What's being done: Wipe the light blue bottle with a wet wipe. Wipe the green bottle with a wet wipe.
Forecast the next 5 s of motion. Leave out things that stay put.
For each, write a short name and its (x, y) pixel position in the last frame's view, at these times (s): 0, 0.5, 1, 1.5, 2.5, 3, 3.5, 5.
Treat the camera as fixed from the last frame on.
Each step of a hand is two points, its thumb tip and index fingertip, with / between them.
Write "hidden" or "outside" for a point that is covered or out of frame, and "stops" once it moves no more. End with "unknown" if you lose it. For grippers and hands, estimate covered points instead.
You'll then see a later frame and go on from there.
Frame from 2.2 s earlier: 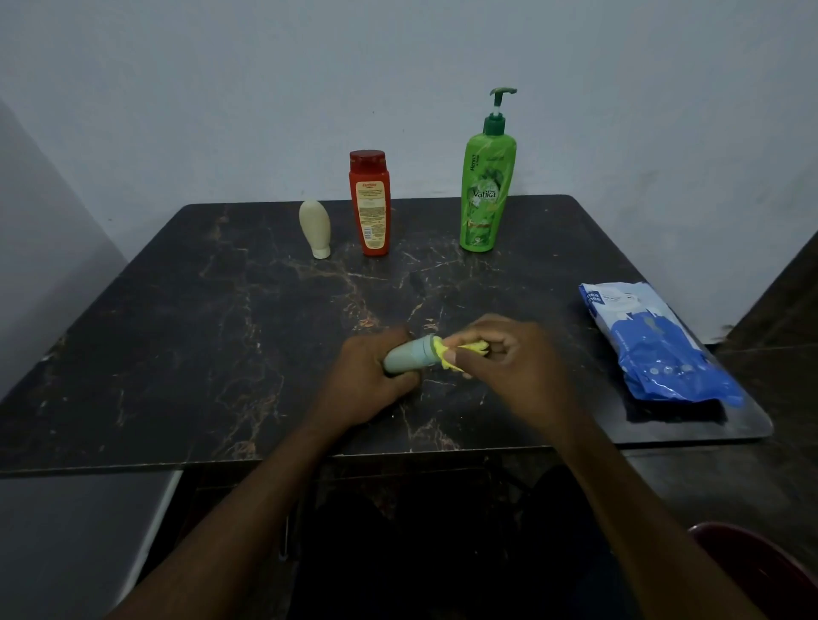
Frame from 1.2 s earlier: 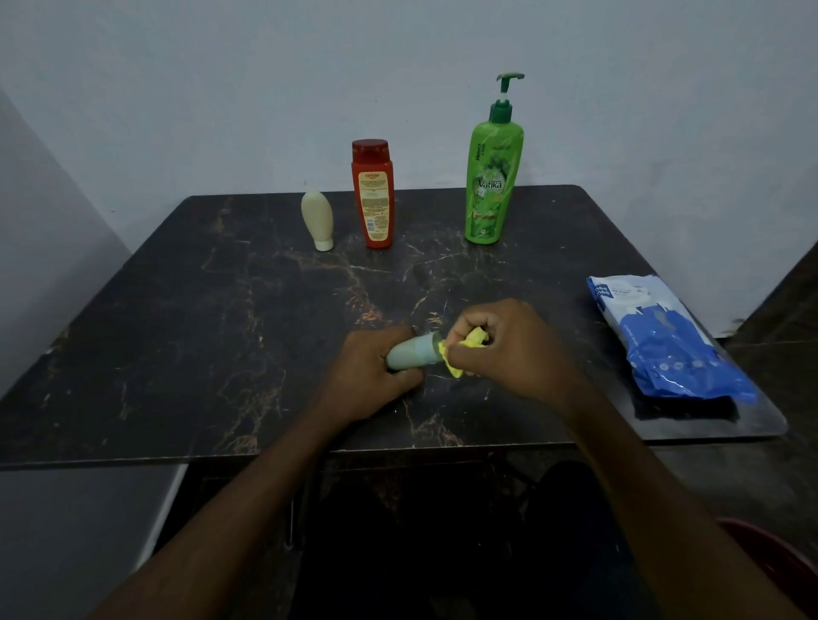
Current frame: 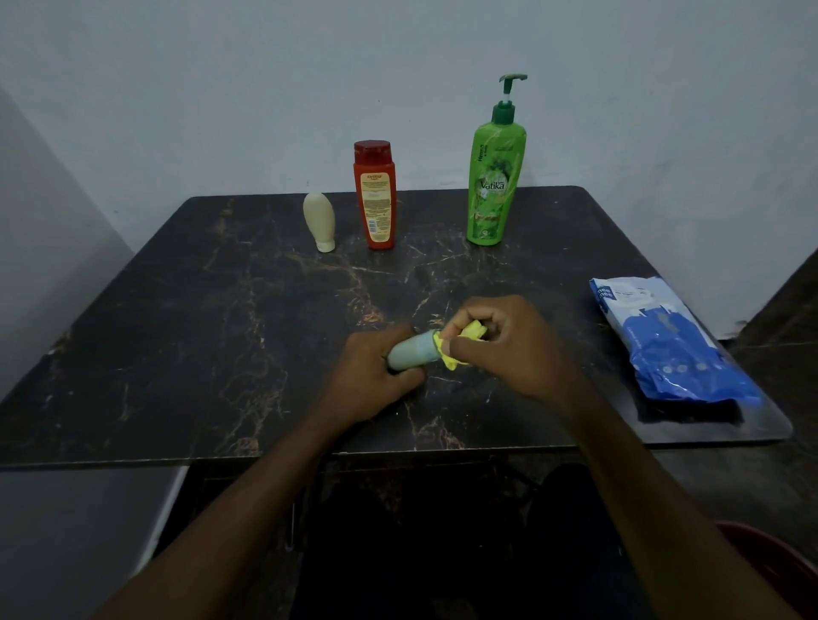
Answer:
small light blue bottle: (414, 352) (415, 349) (414, 351) (421, 348) (445, 226) (443, 211) stops
yellow wet wipe: (458, 344) (459, 342) (457, 350) (470, 335) (506, 273) (514, 266) stops
left hand: (419, 367)/(418, 357) (420, 366)/(421, 355) (420, 367)/(419, 356) (429, 367)/(420, 351) (434, 218)/(444, 199) (435, 200)/(442, 186) (437, 205)/(441, 192) (522, 133)/(500, 125)
right hand: (448, 344)/(447, 342) (449, 340)/(448, 339) (447, 349)/(445, 346) (460, 332)/(459, 331) (503, 268)/(500, 268) (513, 261)/(510, 264) stops

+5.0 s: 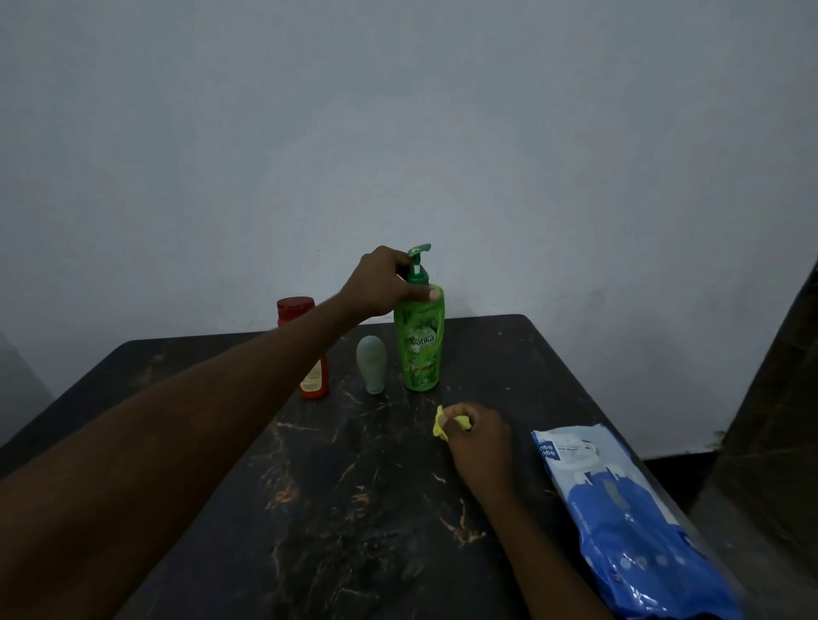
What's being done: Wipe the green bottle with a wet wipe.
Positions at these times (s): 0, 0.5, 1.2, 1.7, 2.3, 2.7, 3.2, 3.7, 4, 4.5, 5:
yellow wet wipe: (447, 423) (467, 472) (474, 550) (481, 526) (291, 592) (330, 595) (283, 607) (305, 610) (314, 618) (322, 585) (422, 559)
green pump bottle: (419, 332) (387, 390) (373, 544) (367, 539) (368, 534) (366, 536) (367, 536) (366, 536) (364, 537) (370, 543) (367, 550)
left hand: (438, 293)/(419, 283) (364, 355)/(343, 355) (285, 576)/(289, 556) (277, 561)/(288, 558) (277, 561)/(284, 566) (274, 565)/(279, 574) (277, 564)/(279, 579) (276, 568)/(278, 580) (275, 573)/(277, 579) (283, 595)/(284, 579) (278, 590)/(284, 582)
right hand: (447, 421)/(442, 424) (465, 463)/(462, 465) (466, 541)/(470, 537) (479, 521)/(483, 517) (295, 600)/(289, 601) (324, 597)/(321, 583) (279, 600)/(285, 611) (298, 613)/(294, 594) (303, 613)/(299, 602) (308, 583)/(300, 572) (409, 547)/(409, 539)

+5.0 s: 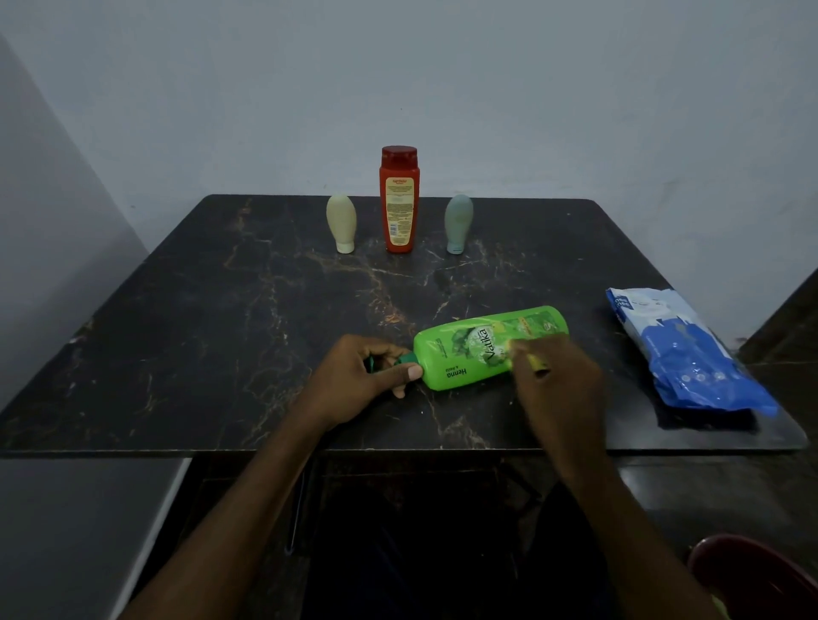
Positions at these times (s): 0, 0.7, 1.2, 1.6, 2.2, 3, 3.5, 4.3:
yellow wet wipe: (527, 358) (567, 345) (564, 341) (549, 342) (500, 353) (449, 348) (431, 341) (420, 337)
right hand: (517, 349)/(515, 346) (563, 339)/(565, 337) (560, 335)/(560, 331) (546, 337)/(545, 328) (495, 344)/(494, 348) (454, 348)/(445, 338) (417, 361)/(412, 355) (425, 351)/(423, 335)

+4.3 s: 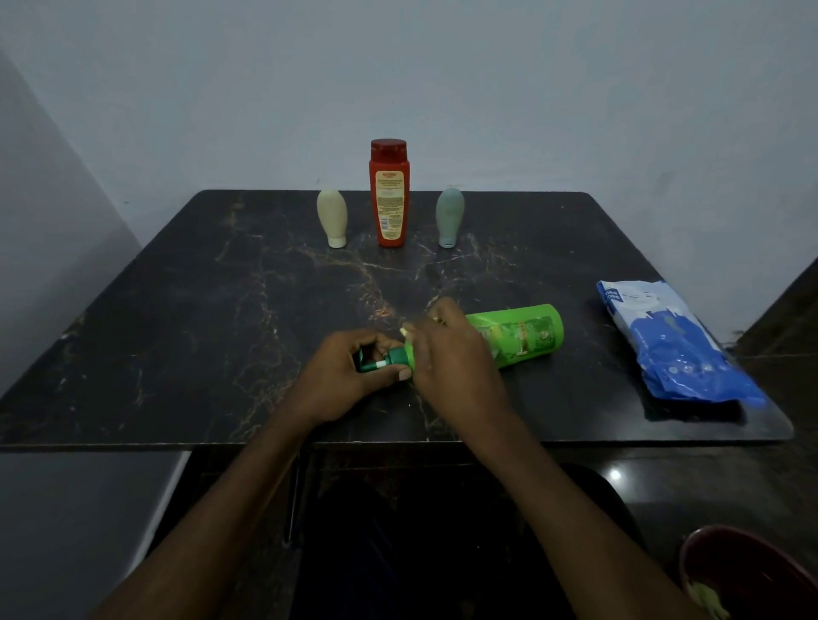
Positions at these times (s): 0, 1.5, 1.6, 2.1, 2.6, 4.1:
yellow wet wipe: (406, 332) (558, 334) (511, 345) (520, 346) (557, 322) (401, 369)
left hand: (407, 372)/(405, 353) (406, 371)/(406, 356) (405, 369)/(406, 358) (399, 357)/(402, 359) (400, 369)/(397, 342) (402, 368)/(400, 337)
right hand: (412, 346)/(410, 330) (557, 334)/(555, 320) (514, 350)/(505, 331) (519, 349)/(511, 333) (560, 319)/(558, 304) (404, 372)/(399, 364)

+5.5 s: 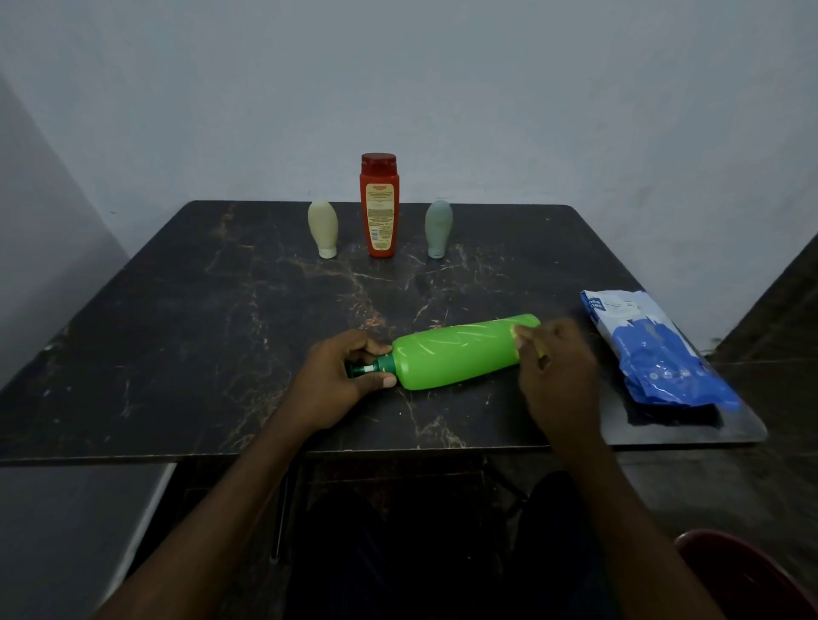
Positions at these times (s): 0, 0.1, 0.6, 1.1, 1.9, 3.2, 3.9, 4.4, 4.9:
yellow wet wipe: (528, 343) (531, 339) (514, 344) (523, 332) (469, 358) (417, 366) (407, 364) (438, 355) (396, 351)
right hand: (525, 341)/(522, 336) (532, 335)/(529, 331) (512, 340)/(508, 338) (527, 326)/(526, 335) (470, 349)/(460, 345) (410, 359)/(404, 362) (398, 358)/(397, 361) (433, 352)/(426, 345) (402, 378)/(395, 365)

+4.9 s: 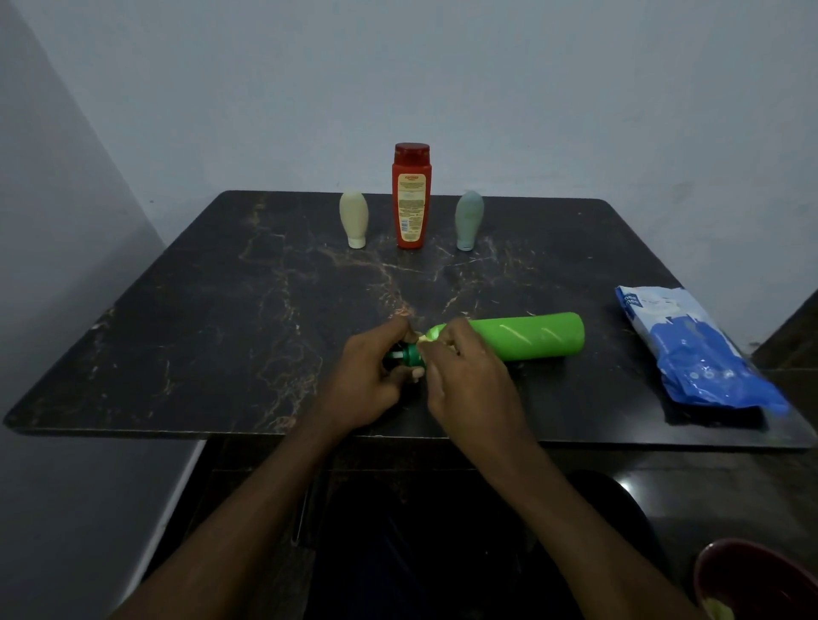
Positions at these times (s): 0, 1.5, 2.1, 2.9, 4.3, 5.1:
yellow wet wipe: (428, 339) (547, 344) (547, 324) (552, 318) (572, 313) (561, 304)
right hand: (434, 366)/(426, 353) (535, 336)/(531, 327) (544, 322)/(540, 320) (548, 314)/(546, 307) (587, 306)/(578, 305) (570, 301)/(555, 292)

